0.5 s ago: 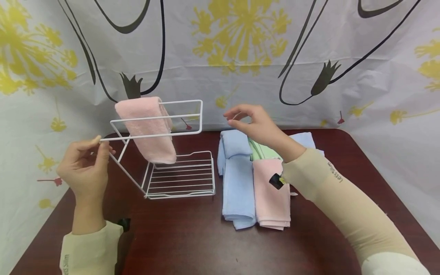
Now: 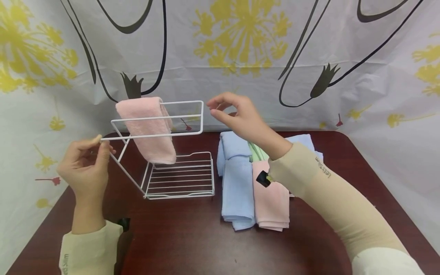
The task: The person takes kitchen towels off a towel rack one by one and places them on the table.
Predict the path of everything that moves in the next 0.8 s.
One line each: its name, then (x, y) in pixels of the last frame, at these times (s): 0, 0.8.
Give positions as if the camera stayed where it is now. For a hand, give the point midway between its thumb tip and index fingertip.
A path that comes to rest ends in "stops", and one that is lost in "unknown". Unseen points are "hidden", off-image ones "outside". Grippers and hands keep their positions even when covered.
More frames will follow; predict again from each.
right hand: (213, 109) (177, 96)

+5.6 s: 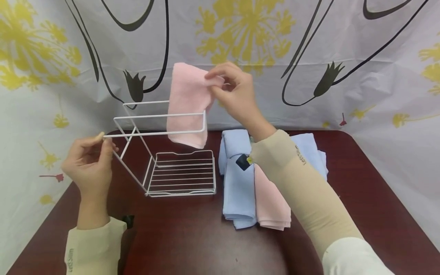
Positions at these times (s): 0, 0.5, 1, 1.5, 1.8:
pink folded towel: (190, 103) (196, 99) (207, 91) (224, 85) (239, 79)
right hand: (213, 81) (227, 87) (244, 88) (264, 84) (281, 78)

